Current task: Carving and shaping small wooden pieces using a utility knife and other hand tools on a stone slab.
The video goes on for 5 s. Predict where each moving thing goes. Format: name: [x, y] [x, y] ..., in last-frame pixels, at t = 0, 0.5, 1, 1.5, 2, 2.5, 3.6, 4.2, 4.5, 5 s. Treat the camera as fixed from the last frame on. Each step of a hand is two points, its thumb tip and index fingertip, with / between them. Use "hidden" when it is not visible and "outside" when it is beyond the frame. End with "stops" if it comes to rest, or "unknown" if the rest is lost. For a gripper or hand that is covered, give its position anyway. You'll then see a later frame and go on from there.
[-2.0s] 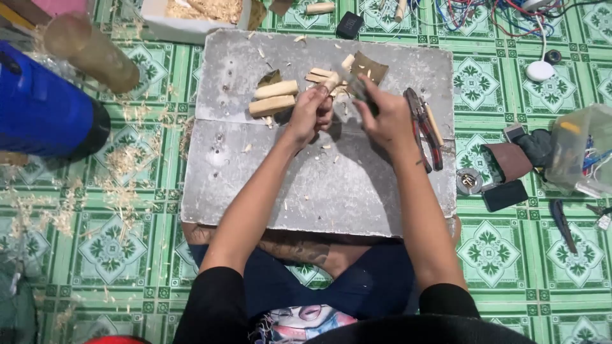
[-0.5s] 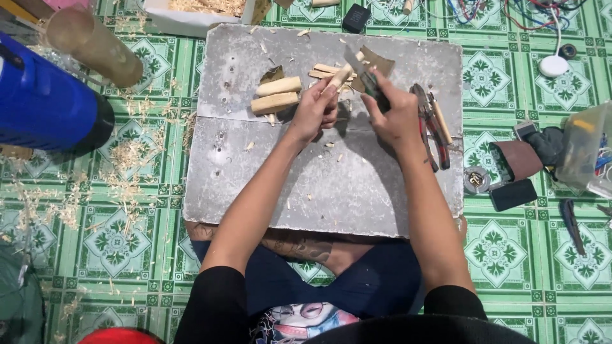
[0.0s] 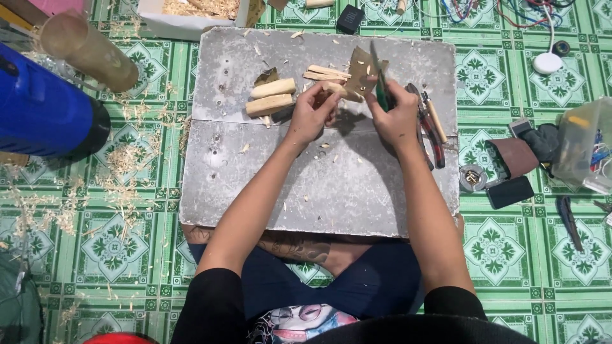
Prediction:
green and black utility knife: [381, 84] [365, 91] [382, 80] [384, 85] [381, 83] [381, 88] [373, 105] [374, 106] [376, 105] [374, 96]
small pale whittled wooden stick: [336, 89] [341, 88] [361, 73] [363, 76] [360, 78] [361, 80] [345, 96] [346, 102] [353, 103] [348, 95]
left hand: [337, 94]/[341, 90] [341, 91]/[346, 84] [390, 299]/[414, 337] [433, 307]/[435, 326] outside [419, 161]/[427, 170] [356, 104]/[355, 78] [367, 113]/[363, 101] [371, 110]/[364, 101] [375, 98]/[358, 108]
right hand: [362, 92]/[368, 88] [345, 107]/[351, 92] [366, 89]/[367, 84] [369, 91]/[369, 87] [365, 92]/[368, 87] [365, 96]/[367, 91] [368, 117]/[372, 93] [374, 118]/[374, 93] [376, 117]/[376, 93] [374, 111]/[376, 87]

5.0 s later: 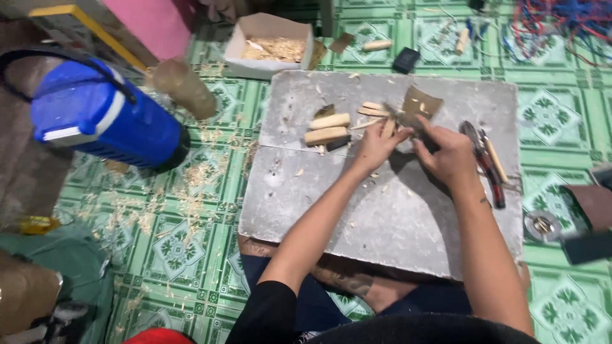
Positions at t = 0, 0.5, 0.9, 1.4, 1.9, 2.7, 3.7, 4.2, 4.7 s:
green and black utility knife: [415, 127] [411, 127] [410, 127] [417, 121] [416, 120] [405, 123] [406, 124] [404, 116] [410, 125]
small pale whittled wooden stick: [389, 126] [377, 120] [366, 116] [376, 118] [382, 117] [382, 122] [383, 121] [376, 117] [385, 118]
left hand: [415, 129]/[399, 138] [400, 120]/[387, 126] [384, 108]/[378, 113] [391, 118]/[389, 118] [397, 131]/[393, 110] [404, 126]/[388, 129] [404, 125]/[388, 138] [399, 115]/[382, 132] [393, 129]/[392, 117]
right hand: [414, 142]/[417, 119] [414, 141]/[416, 118] [412, 142]/[415, 119] [412, 135]/[420, 110] [413, 131]/[419, 108] [407, 136]/[407, 115] [406, 134]/[407, 114] [400, 128]/[407, 106] [408, 137]/[412, 116]

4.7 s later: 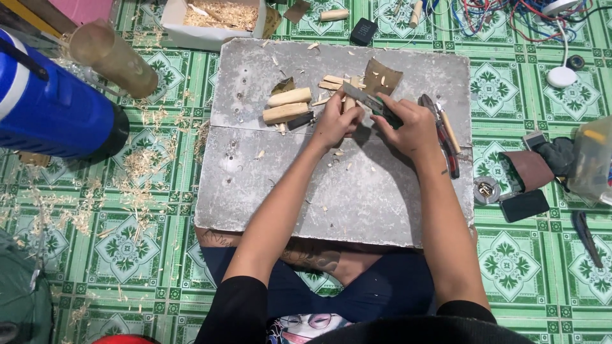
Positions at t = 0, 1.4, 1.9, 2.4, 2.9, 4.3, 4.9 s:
left hand: [359, 109]/[357, 97] [376, 109]/[358, 114] [374, 101]/[356, 113] [369, 102]/[353, 123] [371, 97]/[354, 120] [370, 112]/[361, 118] [374, 104]/[355, 123]

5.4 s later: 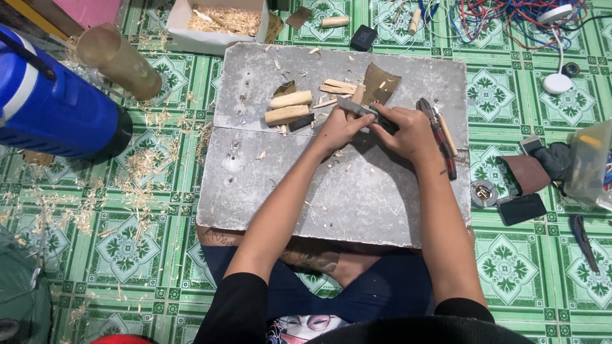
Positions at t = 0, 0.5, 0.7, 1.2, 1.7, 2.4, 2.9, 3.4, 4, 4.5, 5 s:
green and black utility knife: [373, 115] [373, 104] [372, 100] [373, 115] [375, 106] [377, 108] [375, 117] [375, 113] [374, 108] [374, 105] [375, 95]
left hand: [372, 118]/[362, 125] [373, 107]/[354, 121] [372, 103]/[349, 119] [375, 112]/[360, 122] [377, 110]/[355, 121] [375, 110]/[355, 117] [375, 118]/[369, 115] [372, 119]/[367, 110] [376, 111]/[356, 123] [374, 106]/[354, 122] [371, 104]/[351, 119]
right hand: [375, 126]/[373, 106] [375, 118]/[377, 97] [374, 114]/[377, 92] [377, 126]/[375, 107] [377, 119]/[378, 99] [375, 123]/[377, 101] [375, 127]/[373, 108] [377, 125]/[376, 105] [378, 123]/[378, 102] [378, 119]/[378, 99] [374, 109]/[381, 90]

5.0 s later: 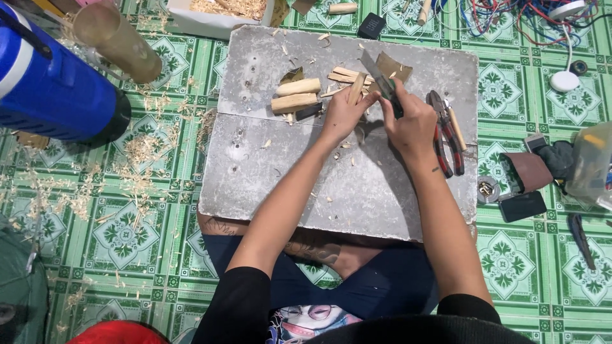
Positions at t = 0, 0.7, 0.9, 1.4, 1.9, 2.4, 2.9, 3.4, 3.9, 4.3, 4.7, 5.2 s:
green and black utility knife: [384, 84] [379, 103] [377, 104] [379, 103] [381, 96] [393, 91] [380, 103] [381, 97] [380, 90] [380, 104] [382, 102] [384, 97]
left hand: [379, 94]/[357, 109] [361, 107]/[369, 96] [378, 107]/[362, 117] [383, 103]/[367, 109] [384, 99]/[359, 110] [362, 90]/[361, 95] [375, 103]/[360, 110] [381, 97]/[361, 108] [380, 92]/[360, 108] [378, 109]/[372, 102] [381, 104]/[364, 114] [383, 99]/[363, 114]
right hand: [383, 99]/[391, 79] [380, 114]/[382, 93] [379, 116]/[381, 96] [379, 114]/[381, 93] [382, 109]/[386, 88] [384, 103]/[395, 84] [382, 115]/[386, 95] [383, 111]/[387, 89] [380, 103]/[387, 81] [383, 119]/[383, 96] [385, 116]/[385, 95] [386, 112]/[387, 90]

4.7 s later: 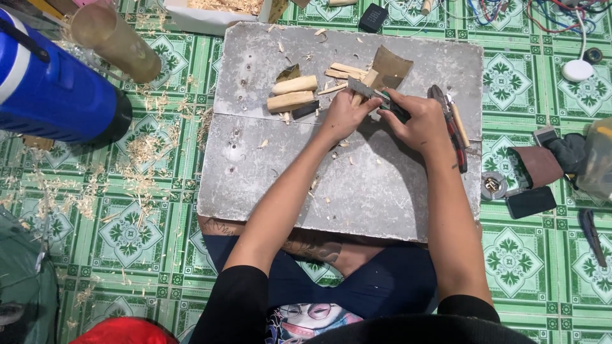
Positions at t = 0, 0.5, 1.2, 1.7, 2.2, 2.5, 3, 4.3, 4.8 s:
green and black utility knife: [382, 98] [384, 93] [384, 94] [376, 101] [378, 92] [387, 85] [374, 101] [404, 75] [402, 77]
small pale whittled wooden stick: [363, 88] [360, 93] [354, 90] [360, 88] [355, 93] [354, 86] [361, 86] [345, 80] [352, 93]
left hand: [380, 101]/[363, 111] [382, 96]/[362, 111] [382, 99]/[362, 105] [383, 104]/[367, 110] [381, 96]/[354, 112] [370, 87]/[355, 105] [373, 105]/[352, 111] [359, 78]/[355, 95] [370, 95]/[358, 117]
right hand: [385, 113]/[385, 91] [386, 109]/[387, 86] [380, 108]/[386, 84] [378, 116]/[378, 92] [380, 107]/[384, 83] [382, 97]/[394, 73] [378, 113]/[378, 90] [397, 88]/[411, 65] [397, 90]/[408, 70]

